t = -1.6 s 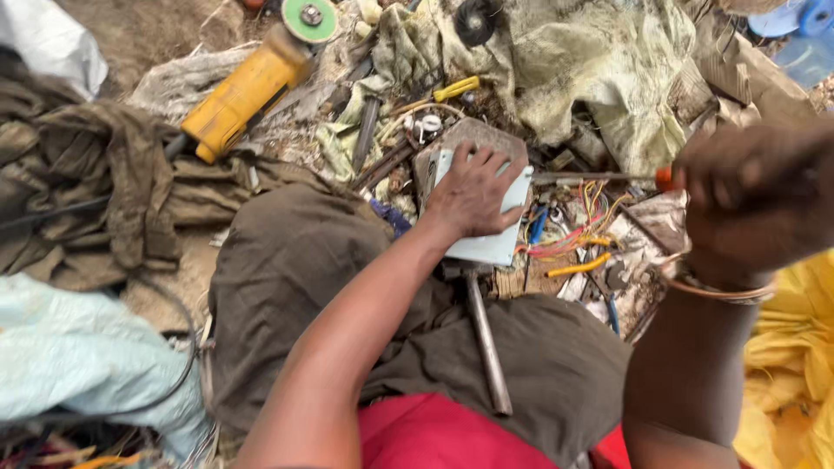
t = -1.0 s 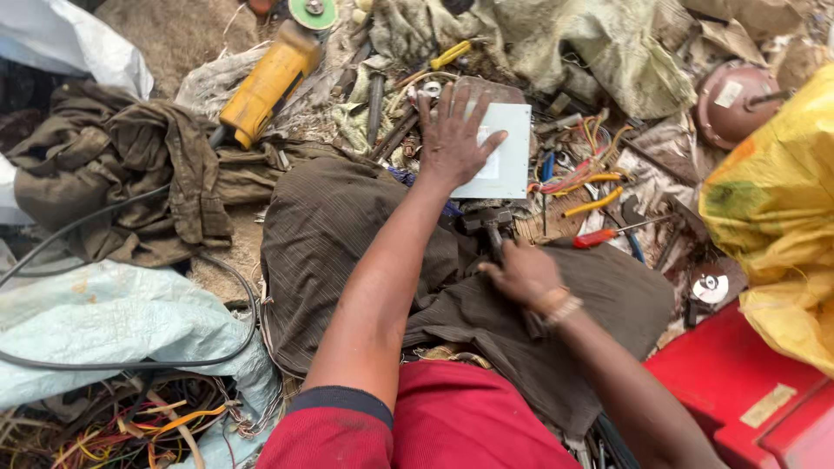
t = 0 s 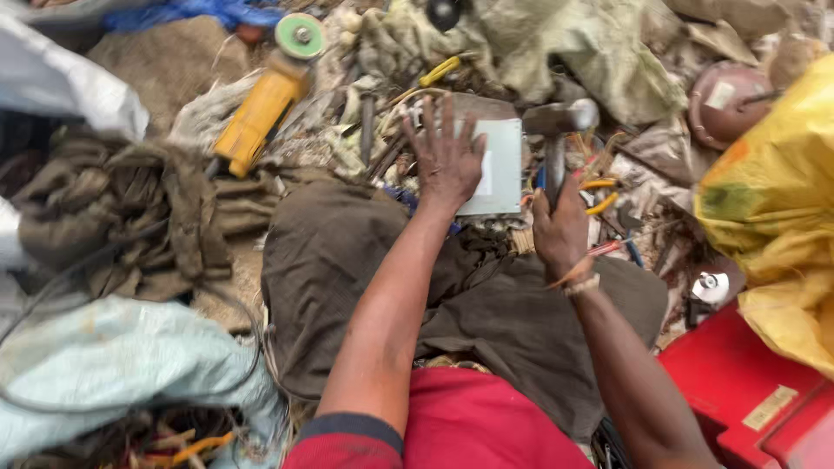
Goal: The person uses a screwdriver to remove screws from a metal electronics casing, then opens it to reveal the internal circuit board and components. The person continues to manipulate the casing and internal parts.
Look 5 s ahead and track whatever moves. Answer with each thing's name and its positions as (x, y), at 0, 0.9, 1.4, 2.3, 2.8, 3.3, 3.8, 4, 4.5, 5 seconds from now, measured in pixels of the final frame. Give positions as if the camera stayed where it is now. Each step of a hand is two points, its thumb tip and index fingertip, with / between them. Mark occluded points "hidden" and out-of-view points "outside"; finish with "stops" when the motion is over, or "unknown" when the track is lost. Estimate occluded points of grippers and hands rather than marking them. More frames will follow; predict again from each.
gray metal power supply with colored wires: (482, 168) (462, 170) (466, 174) (472, 177) (477, 185) (477, 181) (482, 178) (484, 184) (474, 198) (473, 199)
long screwdriver with red-orange handle: (623, 244) (658, 184) (682, 142) (620, 95) (586, 102) (592, 109) (638, 120) (637, 130) (644, 193) (643, 187)
metal-handled hammer: (555, 169) (508, 288) stops
left hand: (485, 138)/(472, 112) (503, 138)/(491, 115) (502, 139)/(511, 114) (508, 153)/(515, 126) (527, 171)/(508, 126) (524, 162)/(508, 120) (533, 164)/(526, 130) (538, 172)/(531, 135) (529, 206)/(531, 161) (531, 206)/(542, 174)
right hand: (544, 188)/(557, 183) (578, 243)/(573, 237) (806, 142)/(701, 155) (760, 61)/(658, 104) (699, 81)/(667, 118) (740, 53)/(681, 90) (682, 121)/(690, 119) (682, 142)/(662, 118) (675, 204)/(689, 204) (677, 201)/(682, 183)

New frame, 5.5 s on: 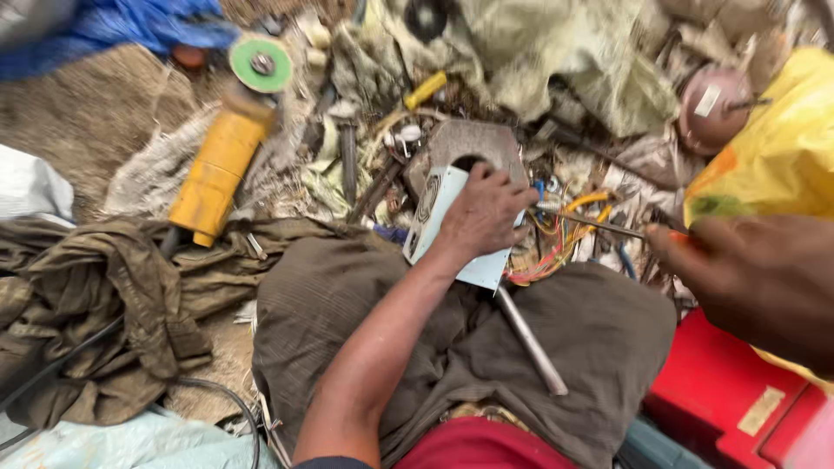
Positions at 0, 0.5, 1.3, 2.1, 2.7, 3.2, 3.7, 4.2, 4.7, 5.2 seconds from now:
gray metal power supply with colored wires: (468, 227) (467, 224) (461, 217) (453, 207) (483, 177) (486, 175) (489, 173) (498, 173) (490, 176) (489, 181)
long screwdriver with red-orange handle: (639, 234) (647, 225) (636, 209) (654, 214) (571, 246) (530, 235) (513, 260) (542, 226) (519, 248) (528, 237)
left hand: (529, 231)/(536, 197) (526, 232)/(535, 198) (523, 226)/(526, 187) (514, 200)/(510, 159) (470, 201)/(476, 198) (474, 206)/(479, 207) (473, 194)/(471, 175) (468, 181)/(447, 138) (466, 184)/(466, 162) (479, 209)/(481, 193)
right hand: (683, 269)/(672, 233) (710, 259)/(685, 224) (764, 186)/(744, 167) (773, 194)/(741, 212) (752, 229)/(674, 247) (681, 189)/(620, 235) (641, 248)/(603, 258) (672, 238)/(648, 250) (669, 232)/(630, 228) (572, 245)/(576, 207)

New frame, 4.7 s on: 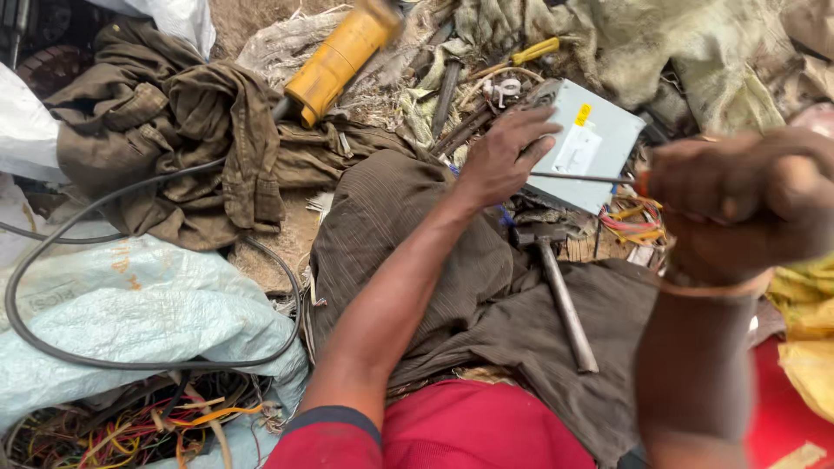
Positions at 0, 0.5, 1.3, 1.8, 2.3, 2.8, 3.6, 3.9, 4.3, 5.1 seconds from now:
long screwdriver with red-orange handle: (625, 181) (634, 177) (611, 180) (620, 185) (636, 160) (620, 172) (642, 175) (671, 158) (646, 156) (644, 159)
left hand: (553, 150)/(558, 130) (562, 173)/(569, 158) (544, 183)/(559, 170) (543, 184)/(553, 137) (539, 182)/(550, 131) (541, 188)/(548, 136) (544, 185)/(545, 135) (543, 179)/(551, 129) (542, 187)/(545, 135) (538, 189)/(543, 136)
right hand: (811, 172)/(757, 175) (682, 189)/(697, 153) (682, 210)/(649, 165) (658, 202)/(685, 181) outside/(753, 161) (821, 147)/(749, 184) (802, 176)/(749, 200) (822, 175)/(774, 195) (813, 176)/(762, 194) (797, 144)/(731, 154)

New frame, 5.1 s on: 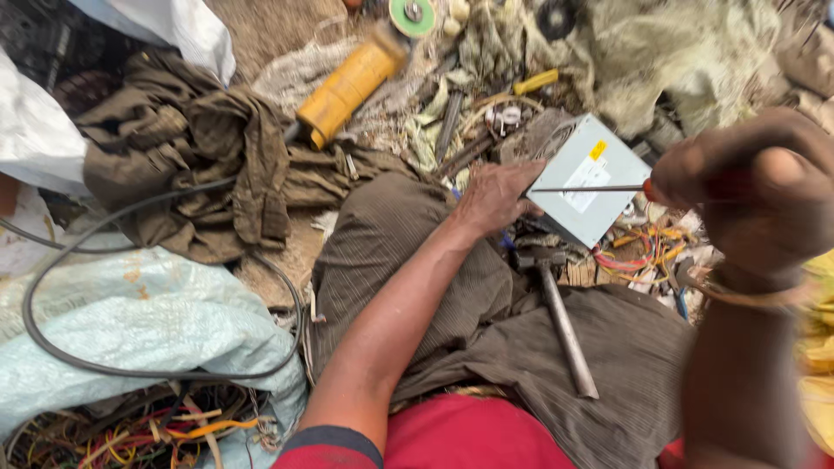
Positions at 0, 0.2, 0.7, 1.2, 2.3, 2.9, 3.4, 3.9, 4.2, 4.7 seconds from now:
long screwdriver with red-orange handle: (636, 188) (665, 190) (650, 185) (644, 190) (645, 186) (631, 188) (636, 185) (644, 178) (669, 184) (708, 298)
left hand: (539, 214)/(544, 162) (546, 210)/(548, 158) (549, 209)/(551, 157) (547, 208)/(551, 161) (540, 204)/(552, 161) (542, 206)/(554, 157) (538, 206)/(553, 161) (544, 206)/(553, 159) (541, 195)/(540, 190) (554, 170)/(536, 167)
right hand: (778, 177)/(720, 185) (703, 178)/(705, 167) (731, 205)/(677, 174) (717, 215)/(676, 174) (691, 204)/(684, 179) (718, 165)/(721, 132) (592, 182)/(609, 170) (593, 186)/(610, 172) (625, 182)/(641, 170) (657, 286)/(671, 288)

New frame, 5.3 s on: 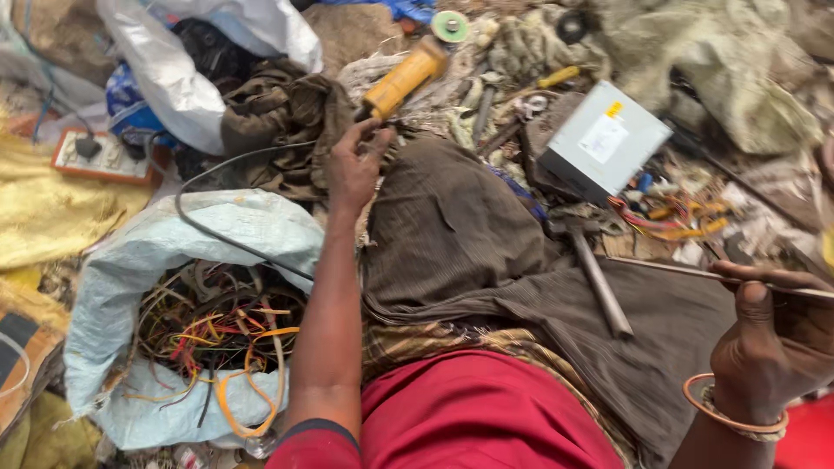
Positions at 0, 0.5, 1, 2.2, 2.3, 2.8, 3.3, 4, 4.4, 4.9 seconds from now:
gray metal power supply with colored wires: (605, 143) (605, 143) (605, 143) (605, 143) (605, 143) (578, 155) (566, 154) (571, 160) stops
long screwdriver with red-orange handle: (769, 285) (800, 413) (818, 430) (810, 273) (821, 271) (818, 245) (765, 146) (747, 125) (736, 135) (739, 140)
left hand: (388, 131)/(379, 121) (418, 173)/(441, 181) (400, 193)/(424, 200) (465, 192)/(455, 172) (541, 194)/(521, 146) (573, 220)/(601, 148) (600, 206)/(625, 180) (600, 205)/(627, 177) stops
right hand: (751, 288)/(761, 290) (833, 434)/(817, 425) (801, 418)/(801, 418) outside outside outside/(822, 253) outside/(800, 158) outside/(797, 124) outside outside/(813, 166)

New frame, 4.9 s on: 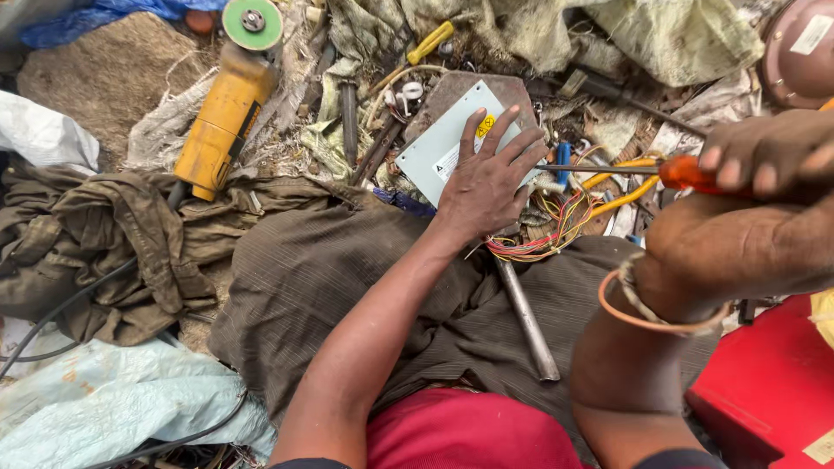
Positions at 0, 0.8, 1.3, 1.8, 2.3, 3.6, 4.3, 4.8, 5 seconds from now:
long screwdriver with red-orange handle: (649, 169) (678, 162) (707, 206) (717, 222) (722, 241) (709, 212) stops
metal-handled hammer: (523, 313) (523, 313) (523, 313) (523, 313) (523, 313) (523, 313) (545, 361) (606, 258) (627, 236)
left hand: (523, 193)/(542, 149) (523, 194)/(548, 159) (529, 181)/(551, 141) (535, 181)/(558, 148) (536, 186)/(557, 153) (514, 136)/(493, 90) (510, 123)/(490, 70) stops
right hand: outside/(742, 203) outside/(786, 166) (754, 233)/(762, 214) (771, 273)/(783, 230) (726, 261)/(735, 226) (554, 271)/(575, 265) (527, 332)/(516, 329) (575, 247)/(586, 239) (591, 259)/(601, 246)

